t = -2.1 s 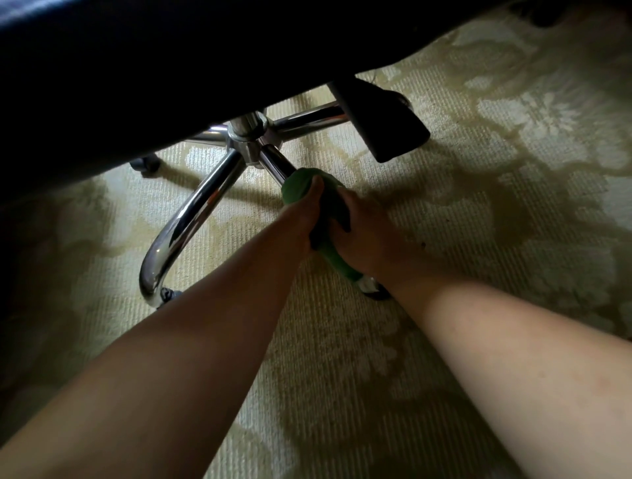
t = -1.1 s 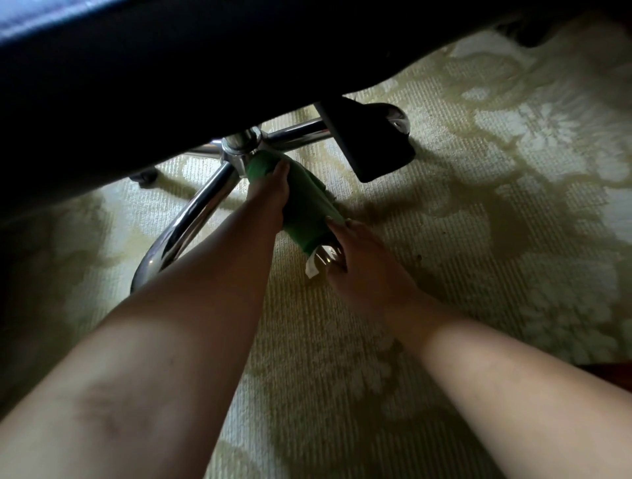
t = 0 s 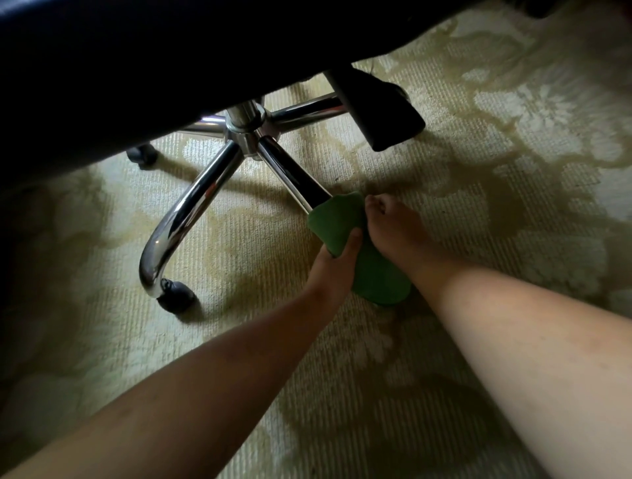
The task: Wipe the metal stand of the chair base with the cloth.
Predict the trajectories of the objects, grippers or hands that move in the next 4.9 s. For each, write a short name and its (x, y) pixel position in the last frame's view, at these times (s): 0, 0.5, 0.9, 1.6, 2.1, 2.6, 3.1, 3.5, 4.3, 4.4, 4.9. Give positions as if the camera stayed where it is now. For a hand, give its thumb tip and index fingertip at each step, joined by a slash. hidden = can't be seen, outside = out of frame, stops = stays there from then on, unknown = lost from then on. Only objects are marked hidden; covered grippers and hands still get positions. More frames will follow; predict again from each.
green cloth: (358, 247) (344, 231) (319, 206) (265, 184) (224, 195) (206, 211) (231, 199) (233, 194) (217, 217) (211, 224) (201, 215)
left hand: (356, 229)/(361, 232) (338, 201)/(344, 222) (311, 176)/(295, 199) (259, 160)/(267, 164) (219, 164)/(215, 160) unknown
right hand: (370, 195)/(367, 204) (354, 191)/(356, 195) (339, 202)/(351, 195) (258, 181)/(276, 171) (229, 206)/(243, 178) (223, 219)/(237, 201) (231, 214)/(248, 202) (250, 212)/(261, 198) (249, 207)/(254, 203) (247, 206)/(249, 206) (203, 203)/(215, 212)

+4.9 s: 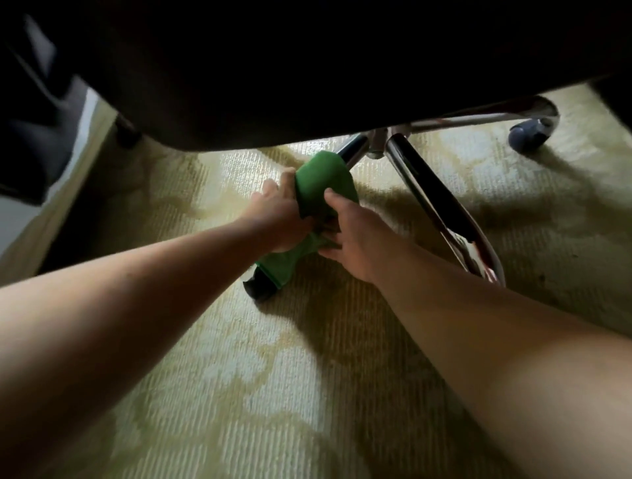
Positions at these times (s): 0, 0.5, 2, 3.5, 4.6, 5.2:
green cloth: (311, 205) (337, 161) (274, 221) (265, 244) (261, 237) (264, 235)
left hand: (313, 216)/(293, 171) (318, 203)/(315, 142) (264, 230)/(256, 207) (235, 181)/(252, 218) (264, 199)/(251, 208) (256, 188)/(261, 193)
right hand: (323, 194)/(323, 205) (330, 156)/(328, 172) (285, 191)/(272, 216) (292, 180)/(268, 214) (258, 223)/(277, 221) (272, 234)/(285, 222)

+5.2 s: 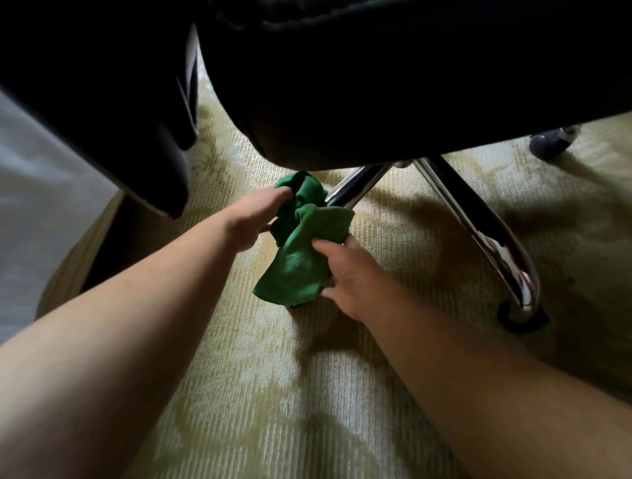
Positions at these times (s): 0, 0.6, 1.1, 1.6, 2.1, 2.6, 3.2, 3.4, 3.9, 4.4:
green cloth: (300, 242) (295, 247) (299, 255) (301, 256) (301, 257) (298, 257) (289, 263) (290, 263) (303, 246) (337, 216)
left hand: (293, 198)/(297, 203) (221, 226)/(235, 226) (295, 218)/(313, 195) (299, 232)/(303, 228) (312, 219)/(304, 243) (315, 234)/(299, 250) (282, 239)/(278, 268) (279, 235)/(279, 263) (306, 205)/(296, 216) (352, 210)/(320, 179)
right hand: (310, 241)/(320, 230) (323, 237)/(317, 236) (322, 235)/(312, 238) (324, 236)/(308, 238) (326, 237)/(310, 242) (328, 235)/(314, 240) (301, 235)/(293, 245) (289, 230)/(284, 248) (329, 198)/(302, 218) (381, 190)/(340, 203)

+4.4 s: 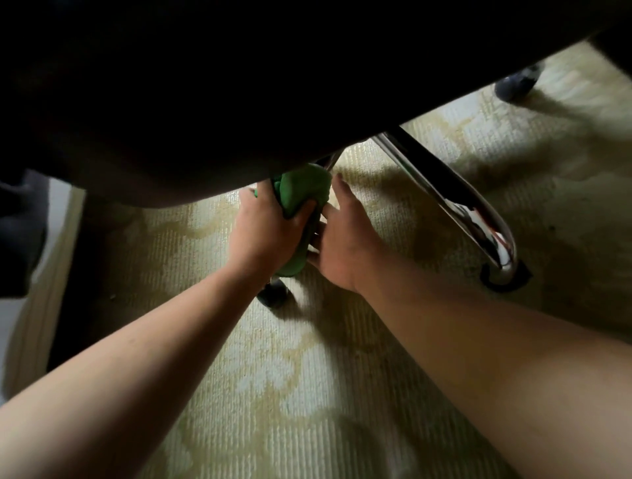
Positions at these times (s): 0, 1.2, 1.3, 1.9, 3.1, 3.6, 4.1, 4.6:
green cloth: (297, 209) (301, 202) (291, 211) (267, 246) (277, 236) (304, 193) (331, 177) (333, 172)
left hand: (312, 200)/(274, 173) (314, 182)/(290, 169) (304, 196)/(281, 181) (273, 236)/(248, 209) (273, 219)/(252, 201) (303, 161)/(286, 161) (331, 130)/(325, 151) (345, 141)/(321, 145)
right hand: (336, 175)/(298, 195) (316, 179)/(299, 197) (302, 190)/(286, 211) (266, 220)/(251, 242) (282, 211)/(261, 230) (314, 168)/(298, 184) (340, 170)/(330, 163) (352, 170)/(340, 166)

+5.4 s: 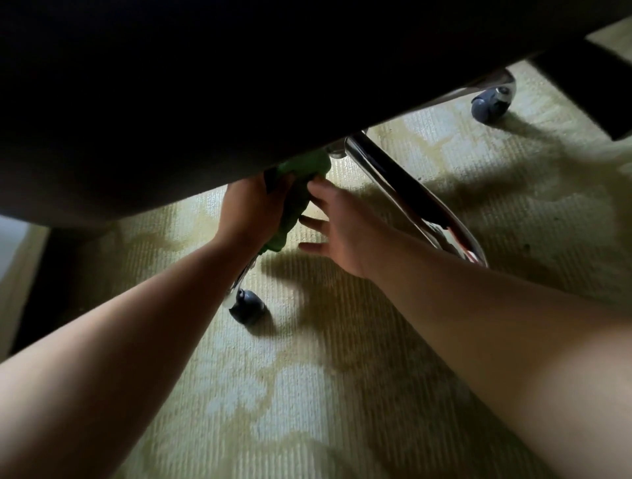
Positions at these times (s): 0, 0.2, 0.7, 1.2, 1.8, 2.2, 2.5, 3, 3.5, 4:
green cloth: (293, 195) (297, 196) (271, 215) (230, 272) (232, 262) (244, 247) (232, 269) (246, 242) (286, 210) (296, 190)
left hand: (287, 172)/(283, 177) (294, 158)/(293, 169) (266, 194)/(259, 194) (219, 270)/(205, 273) (223, 258)/(208, 262) (233, 236)/(220, 237) (219, 272)/(209, 269) (231, 236)/(224, 233) (264, 175)/(268, 180) (276, 161)/(278, 162)
right hand: (309, 187)/(298, 179) (316, 174)/(306, 169) (285, 192)/(282, 200) (216, 253)/(229, 254) (223, 241)/(223, 251) (241, 216)/(236, 232) (225, 243)/(224, 255) (248, 210)/(241, 225) (301, 178)/(291, 185) (307, 173)/(297, 179)

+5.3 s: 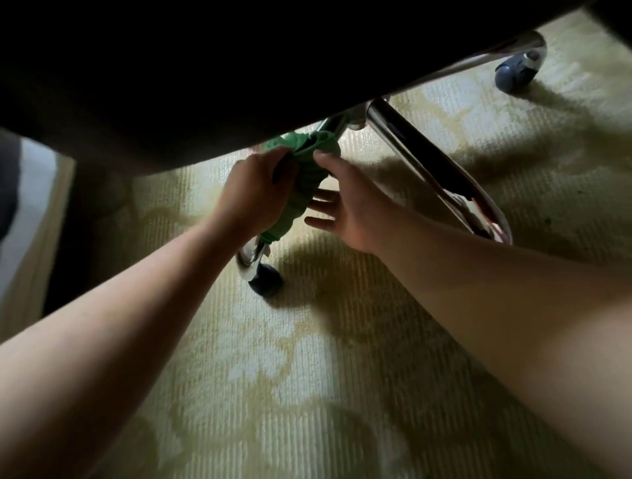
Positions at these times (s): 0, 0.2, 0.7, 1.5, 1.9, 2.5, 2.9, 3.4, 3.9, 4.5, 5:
green cloth: (298, 178) (275, 203) (244, 248) (251, 235) (250, 234) (303, 165) (323, 151) (288, 194) (264, 201) (246, 233) (252, 229)
left hand: (288, 159)/(296, 158) (262, 189)/(273, 186) (229, 239)/(238, 234) (236, 223)/(241, 221) (235, 222)/(238, 219) (285, 143)/(283, 132) (310, 116)/(307, 114) (284, 176)/(291, 154) (287, 215)/(281, 207) (263, 273)/(250, 266) (263, 259)/(252, 236)
right hand: (314, 160)/(306, 169) (281, 183)/(276, 198) (239, 232)/(244, 239) (241, 216)/(236, 237) (240, 228)/(241, 236) (295, 159)/(290, 167) (327, 149)/(324, 148) (322, 181)/(322, 203) (284, 187)/(281, 216) (242, 232)/(247, 239) (248, 202)/(246, 226)

